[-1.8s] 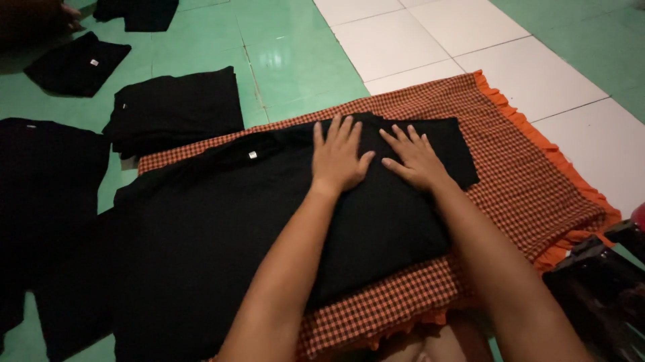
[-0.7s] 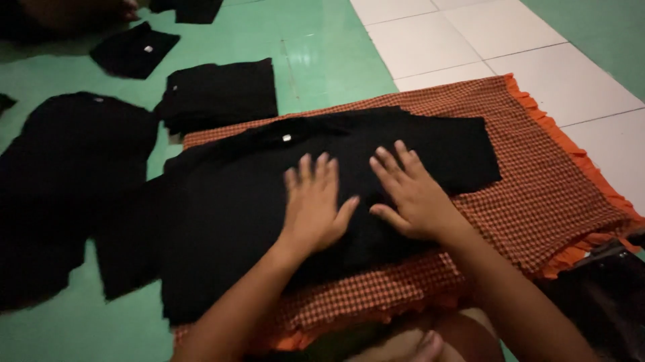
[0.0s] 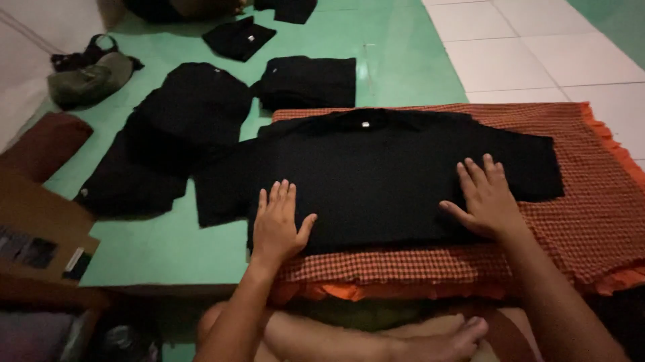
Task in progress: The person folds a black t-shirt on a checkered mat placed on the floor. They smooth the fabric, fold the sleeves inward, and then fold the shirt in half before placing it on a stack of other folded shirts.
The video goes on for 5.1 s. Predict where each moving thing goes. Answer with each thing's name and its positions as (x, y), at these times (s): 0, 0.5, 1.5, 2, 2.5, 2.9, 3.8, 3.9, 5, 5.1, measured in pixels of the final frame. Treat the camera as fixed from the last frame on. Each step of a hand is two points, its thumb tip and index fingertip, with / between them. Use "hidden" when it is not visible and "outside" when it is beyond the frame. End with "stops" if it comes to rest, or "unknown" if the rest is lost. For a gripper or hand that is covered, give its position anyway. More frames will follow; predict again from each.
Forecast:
left hand: (316, 217)/(292, 187) (306, 223)/(281, 190) (296, 131)/(289, 122) (299, 122)/(295, 120) (314, 120)/(308, 119) (317, 111)/(311, 113) (302, 121)/(300, 116) (286, 129)/(283, 122) (249, 168)/(226, 157) (254, 170)/(225, 158)
right hand: (442, 207)/(459, 166) (436, 214)/(450, 171) (299, 157)/(305, 133) (298, 158)/(306, 131) (302, 156)/(312, 134) (302, 155)/(312, 130) (298, 157)/(313, 126) stops

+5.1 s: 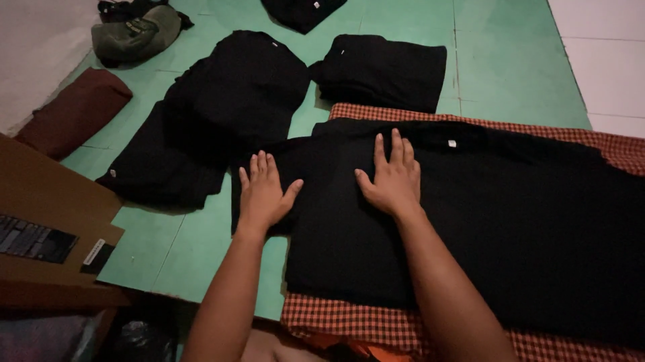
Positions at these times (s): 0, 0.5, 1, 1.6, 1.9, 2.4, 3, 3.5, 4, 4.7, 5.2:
black t-shirt with small white tag: (240, 85) (240, 85) (242, 90) (375, 128) (414, 180) (387, 178) (450, 222) (446, 231) (452, 234) (477, 241) (463, 239)
left hand: (302, 180)/(270, 158) (252, 132)/(229, 136) (255, 99)/(247, 105) (321, 109)/(340, 90) (378, 196)/(327, 198) (364, 201)/(329, 197) (422, 242)/(403, 207) (414, 228)/(397, 197) (425, 243)/(406, 201) (457, 238)/(467, 202) (457, 238)/(423, 197)
right hand: (356, 173)/(379, 138) (357, 175)/(376, 138) (356, 175)/(382, 131) (374, 162)/(410, 112) (385, 165)/(413, 124) (396, 169)/(405, 136) (517, 222)/(531, 192) (493, 243)/(527, 207) (491, 248)/(501, 218) (519, 259)/(549, 202) (509, 252)/(525, 220)

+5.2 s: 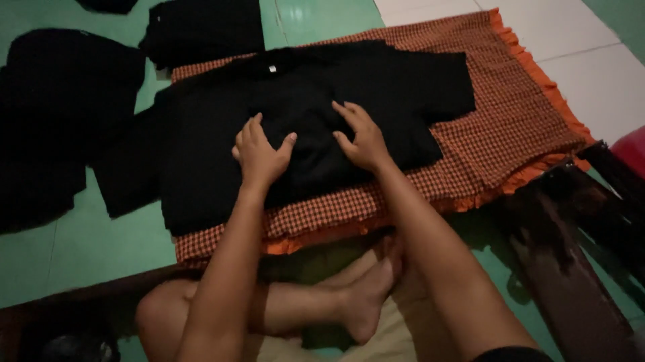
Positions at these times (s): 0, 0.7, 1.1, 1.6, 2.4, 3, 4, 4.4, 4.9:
black t-shirt with small white tag: (307, 139) (308, 130) (300, 134) (305, 140) (292, 128) (296, 155) (294, 179) (288, 177) (287, 180)
left hand: (294, 137)/(260, 116) (283, 130)/(249, 114) (281, 134)/(258, 113) (262, 151)/(260, 154) (241, 135)/(241, 93) (245, 193)/(262, 157) (237, 196)/(250, 179) (273, 204)/(251, 168) (228, 163)/(231, 153)
right hand: (336, 134)/(334, 104) (338, 127)/(337, 108) (336, 140)/(332, 127) (333, 144)/(343, 108) (334, 123)/(319, 88) (340, 162)/(332, 110) (346, 190)/(331, 175) (325, 182)/(316, 161) (314, 154)/(307, 142)

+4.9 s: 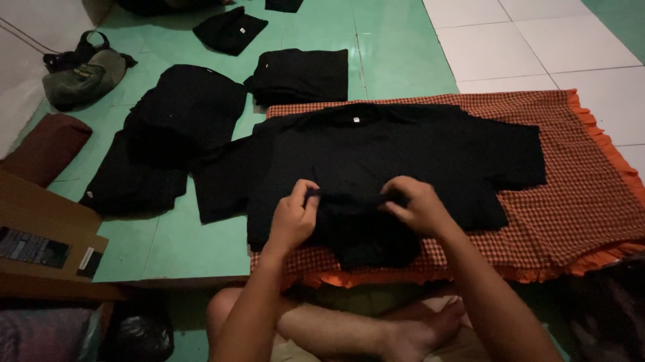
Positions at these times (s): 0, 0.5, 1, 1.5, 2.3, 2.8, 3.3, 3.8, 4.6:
black t-shirt with small white tag: (361, 223) (365, 202) (364, 207) (369, 207) (372, 223) (366, 195) (365, 200) (365, 199) (367, 226)
left hand: (314, 200)/(318, 192) (316, 153)/(310, 150) (334, 188)/(336, 186) (338, 194)/(342, 187) (352, 201)/(310, 169) (338, 139)/(321, 104) (338, 260)/(349, 235) (345, 256)/(353, 243) (352, 239)/(354, 236)
right hand: (387, 204)/(382, 192) (403, 160)/(405, 154) (366, 206)/(370, 154) (381, 166)/(387, 174) (356, 218)/(352, 215) (395, 226)/(400, 164) (414, 265)/(394, 232) (405, 241)/(394, 235) (387, 251)/(383, 231)

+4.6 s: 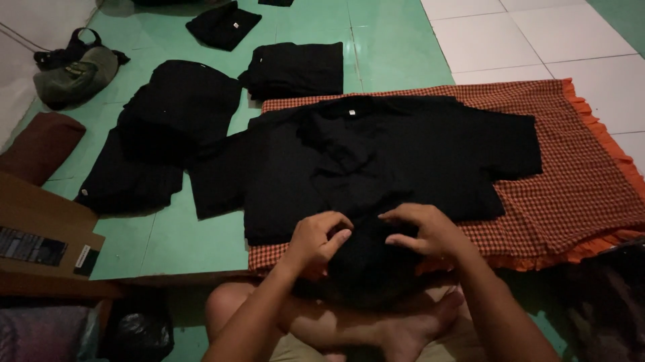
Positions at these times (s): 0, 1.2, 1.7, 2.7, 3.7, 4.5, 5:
black t-shirt with small white tag: (365, 216) (357, 210) (365, 205) (369, 202) (363, 192) (367, 174) (356, 194)
left hand: (351, 229)/(352, 226) (334, 171)/(314, 160) (333, 160)/(324, 147) (326, 141)/(327, 131) (302, 150)/(298, 134) (279, 127)/(282, 113) (298, 124)/(300, 123)
right hand: (386, 240)/(381, 221) (332, 216)/(327, 209) (367, 150)/(367, 135) (381, 146)/(384, 132) (405, 133)/(406, 122) (460, 84)/(467, 83) (365, 151)/(358, 143)

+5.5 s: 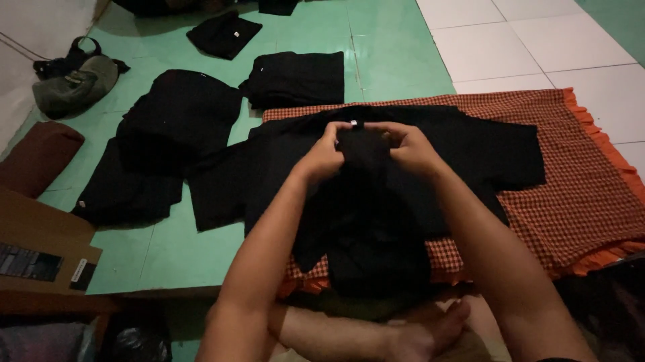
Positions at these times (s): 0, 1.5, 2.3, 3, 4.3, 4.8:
black t-shirt with small white tag: (363, 211) (329, 185) (333, 192) (335, 195) (370, 207) (361, 207)
left hand: (352, 156)/(353, 126) (232, 93)/(253, 86) (256, 93)/(273, 95) (330, 218)/(331, 215) (305, 223)/(308, 214) (298, 197)/(273, 184)
right hand: (377, 150)/(368, 121) (376, 210)/(379, 199) (367, 219)/(371, 200) (372, 221)/(372, 218) (448, 171)/(452, 165) (396, 164)/(405, 146)

